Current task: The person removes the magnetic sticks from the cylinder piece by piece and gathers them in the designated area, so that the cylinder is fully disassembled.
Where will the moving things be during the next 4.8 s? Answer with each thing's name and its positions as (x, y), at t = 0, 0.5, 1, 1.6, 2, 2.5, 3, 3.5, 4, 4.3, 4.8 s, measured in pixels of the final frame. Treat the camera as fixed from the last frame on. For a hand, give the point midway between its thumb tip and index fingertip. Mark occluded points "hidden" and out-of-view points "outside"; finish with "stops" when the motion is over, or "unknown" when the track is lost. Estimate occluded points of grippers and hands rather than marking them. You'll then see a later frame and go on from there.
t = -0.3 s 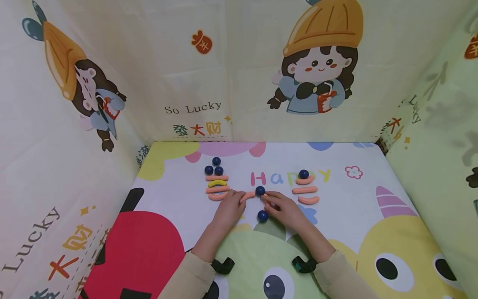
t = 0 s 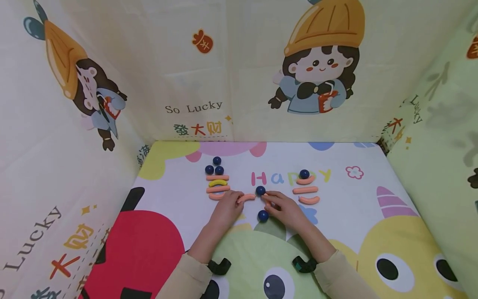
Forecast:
curved pink magnetic stick: (246, 197) (230, 198) (222, 202) stops
dark blue magnetic ball: (263, 216) (263, 216) (263, 216) (263, 216) (263, 216) (261, 215) (254, 216) (253, 215) (239, 211) (226, 207) (221, 207)
left hand: (244, 200) (228, 199) (220, 205) (222, 204) (252, 212) (264, 219) (257, 218) (256, 219) (241, 214) (226, 208) (223, 209)
right hand: (263, 204) (263, 204) (264, 204) (265, 205) (265, 205) (267, 201) (266, 202) (264, 214) stops

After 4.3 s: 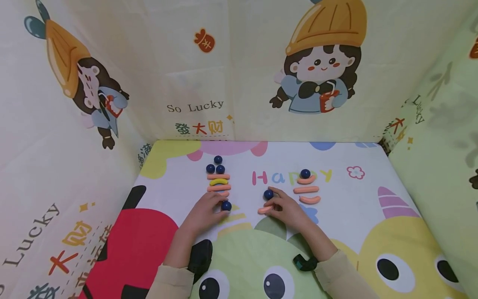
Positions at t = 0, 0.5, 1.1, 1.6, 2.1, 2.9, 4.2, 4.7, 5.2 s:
left hand: (227, 208) (223, 208) (223, 209) (224, 211) (242, 208) (262, 213) (261, 213) (261, 212) (254, 209)

